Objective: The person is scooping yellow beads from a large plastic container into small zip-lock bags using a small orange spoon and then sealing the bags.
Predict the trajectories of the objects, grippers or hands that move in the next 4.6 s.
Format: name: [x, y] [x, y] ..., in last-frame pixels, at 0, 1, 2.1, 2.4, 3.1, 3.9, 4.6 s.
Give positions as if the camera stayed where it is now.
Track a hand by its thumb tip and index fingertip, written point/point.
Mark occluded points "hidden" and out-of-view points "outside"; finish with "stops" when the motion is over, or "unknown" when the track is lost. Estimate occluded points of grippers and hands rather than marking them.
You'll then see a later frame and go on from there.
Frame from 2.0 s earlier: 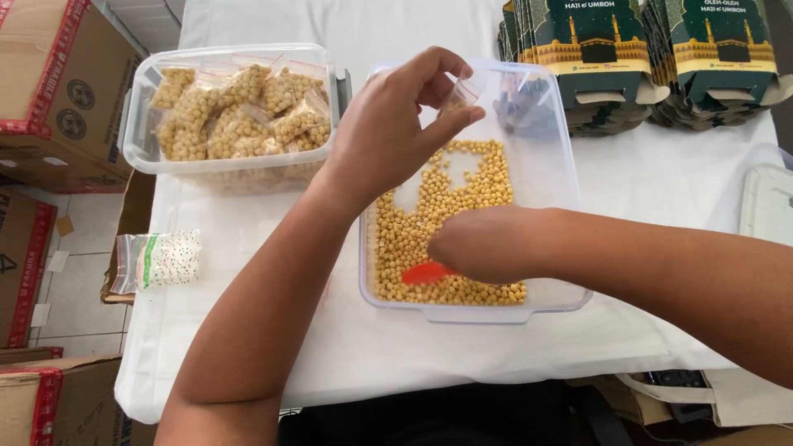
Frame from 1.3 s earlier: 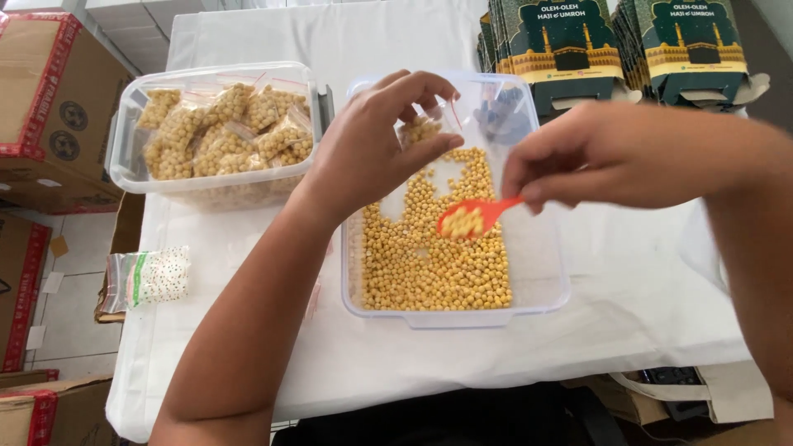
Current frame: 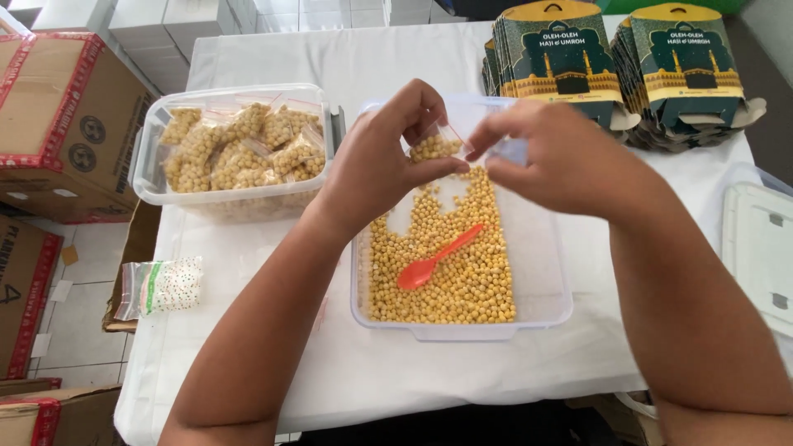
small zip-lock bag: [436, 141] [446, 135] [433, 135] [380, 94] [340, 109] [303, 123] [303, 123]
small zip-lock bag: hidden hidden hidden hidden [291, 303] [297, 308] [330, 236]
left hand: [471, 173]/[434, 131] [440, 109]/[429, 128] [425, 109]/[414, 120] [354, 54]/[354, 69] [354, 146]/[319, 97] [290, 325]/[289, 315] [334, 238]/[325, 235]
right hand: [487, 162]/[468, 162] [458, 99]/[463, 113] [460, 111]/[465, 121] [461, 110]/[463, 125] [429, 130]/[448, 152] [430, 141]/[442, 160] [422, 174]/[432, 173]

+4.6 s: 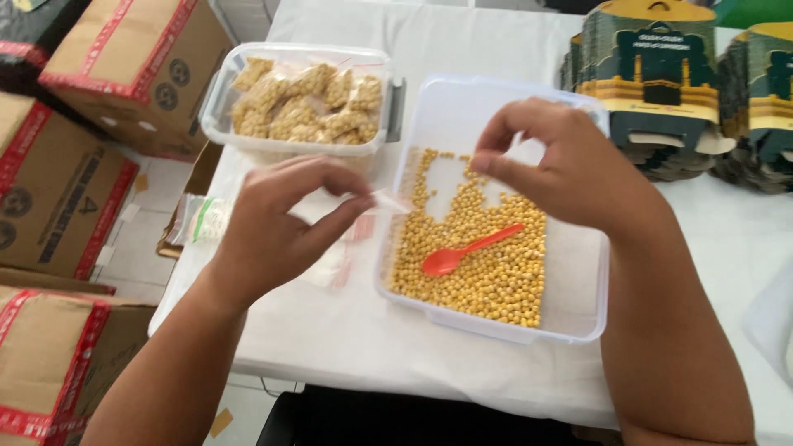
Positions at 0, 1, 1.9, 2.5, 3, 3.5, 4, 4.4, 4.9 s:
small orange spoon: [463, 251] [463, 251] [463, 251] [463, 251] [463, 251] [463, 251] [463, 251] [464, 256] [467, 274]
small zip-lock bag: [369, 202] [511, 128] [508, 130] [510, 129] [536, 120] [526, 123] [510, 133] [513, 105] [507, 105]
left hand: [373, 205]/[365, 200] [514, 112]/[481, 113] [504, 127]/[484, 140] [495, 133]/[474, 150] [521, 171]/[552, 74] [534, 149]/[534, 101] [535, 159]/[528, 115] [527, 133]/[523, 93] [520, 136]/[518, 90]
right hand: [474, 160]/[484, 162] [499, 119]/[521, 138] [513, 129]/[514, 137] [518, 131]/[535, 149] [538, 120]/[542, 142] [525, 122]/[527, 136] [518, 125]/[541, 149] [489, 228]/[505, 253] [488, 246]/[489, 252]

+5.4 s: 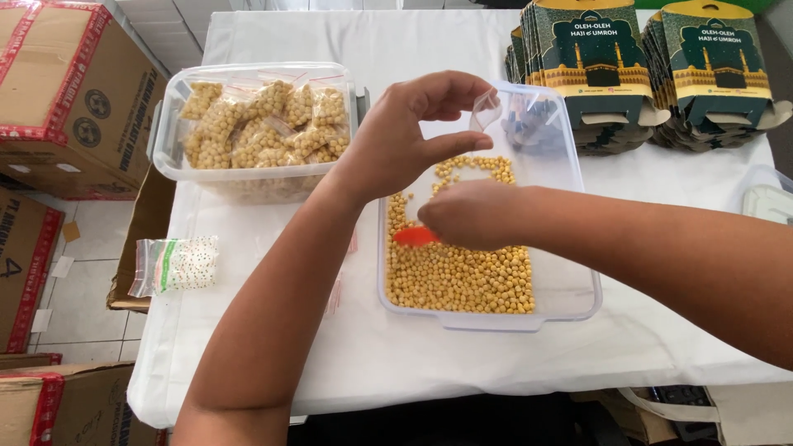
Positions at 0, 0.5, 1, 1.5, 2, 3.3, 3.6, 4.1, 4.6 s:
small orange spoon: [421, 235] [443, 285] [550, 185] [568, 151] [534, 194] [578, 152] [565, 151] [574, 144] [566, 150]
small zip-lock bag: [483, 110] [475, 127] [471, 158] [474, 163] [475, 125] [468, 160] [469, 164] [467, 155] [472, 163]
left hand: [492, 145]/[492, 97] [492, 154]/[488, 114] [489, 193]/[494, 147] [495, 196]/[494, 152] [496, 143]/[485, 112] [488, 194]/[487, 150] [488, 191]/[487, 151] [495, 177]/[490, 140] [493, 192]/[489, 151]
right hand: [450, 227]/[454, 233] [466, 268]/[473, 272] [575, 178]/[568, 190] [582, 140]/[597, 161] [566, 185]/[561, 197] [605, 147]/[603, 154] [586, 151]/[581, 157] [599, 145]/[592, 147] [581, 138]/[605, 156]

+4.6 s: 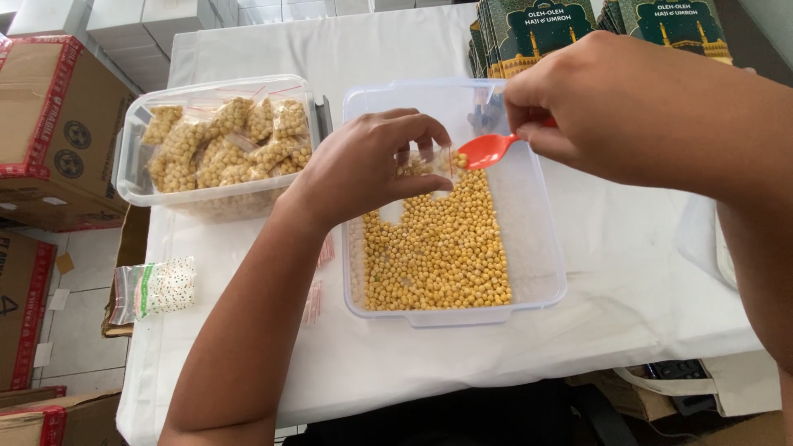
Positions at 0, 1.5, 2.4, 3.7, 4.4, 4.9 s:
small orange spoon: [504, 142] [476, 200] [517, 130] [455, 240] [424, 259] [424, 259]
small zip-lock bag: [428, 162] [410, 134] [425, 152] [415, 137] [418, 113] [424, 119]
left hand: [451, 189]/[444, 149] [444, 145]/[429, 116] [456, 174]/[438, 130] [451, 173]/[427, 125] [413, 93]/[405, 103] [413, 98]/[408, 106]
right hand: [527, 128]/[553, 144] [501, 189]/[500, 203] [547, 126]/[542, 126] [467, 217]/[495, 234] [436, 83]/[441, 89] [430, 99]/[435, 102]

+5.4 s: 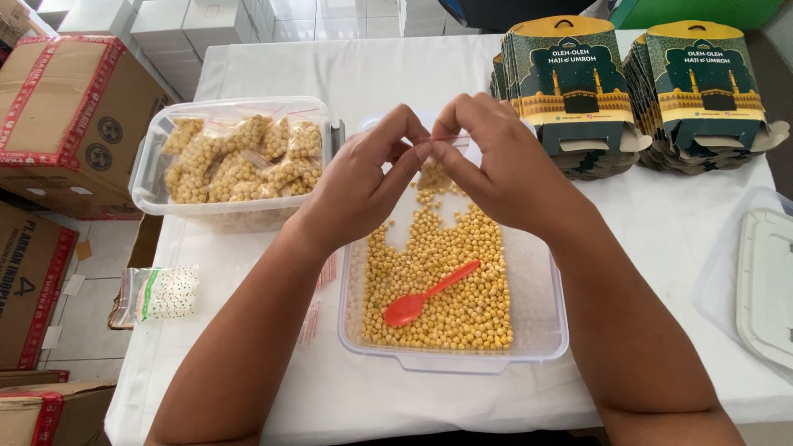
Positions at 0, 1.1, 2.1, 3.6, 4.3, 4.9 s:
small zip-lock bag: [434, 167] [419, 146] hidden hidden hidden hidden
small zip-lock bag: hidden [295, 331] [295, 331] [437, 164] [455, 173] [449, 181]
left hand: [433, 146]/[420, 159] [429, 161]/[418, 126] [212, 227]/[203, 172] [431, 152]/[439, 158] [463, 161]/[435, 179] [449, 154]/[432, 185]
right hand: [430, 147]/[441, 150] [483, 91]/[480, 128] [476, 101]/[466, 154] [454, 177]/[468, 180] [444, 166]/[459, 173] [446, 171]/[459, 178]

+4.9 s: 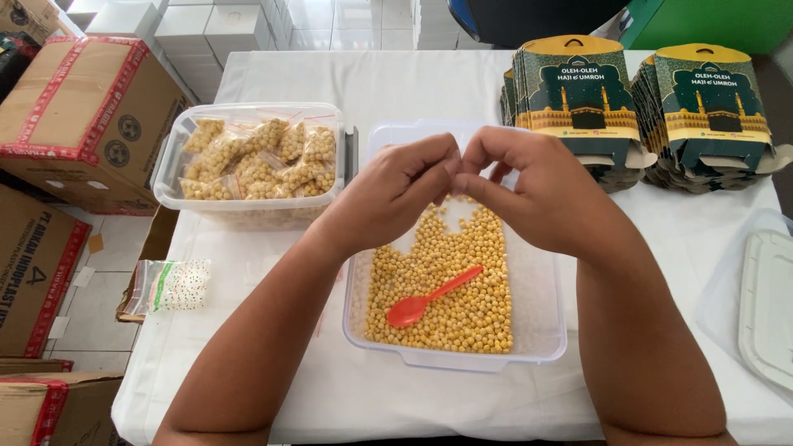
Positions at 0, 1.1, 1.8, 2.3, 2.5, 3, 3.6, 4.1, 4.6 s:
small orange spoon: [428, 299] [428, 299] [428, 299] [430, 304] [434, 290] [445, 328] [483, 253] [537, 181] [541, 180]
small zip-lock bag: [456, 188] [466, 169] [457, 160] [454, 172] [453, 172] [459, 178] [451, 193] [451, 201] [454, 192]
left hand: [457, 163]/[439, 191] [478, 195]/[470, 154] [473, 183]/[455, 148] [465, 193]/[456, 154] [463, 195]/[455, 153] [465, 200]/[457, 157] [468, 216]/[460, 181] [471, 223]/[462, 182] [473, 214]/[457, 178]
right hand: [454, 179]/[465, 187] [459, 166]/[485, 183] [460, 262]/[477, 283] [461, 294]/[464, 293] [463, 267]/[468, 274] [476, 316]/[475, 316] [523, 237]/[527, 257] [580, 169]/[598, 189] [581, 176]/[599, 184]

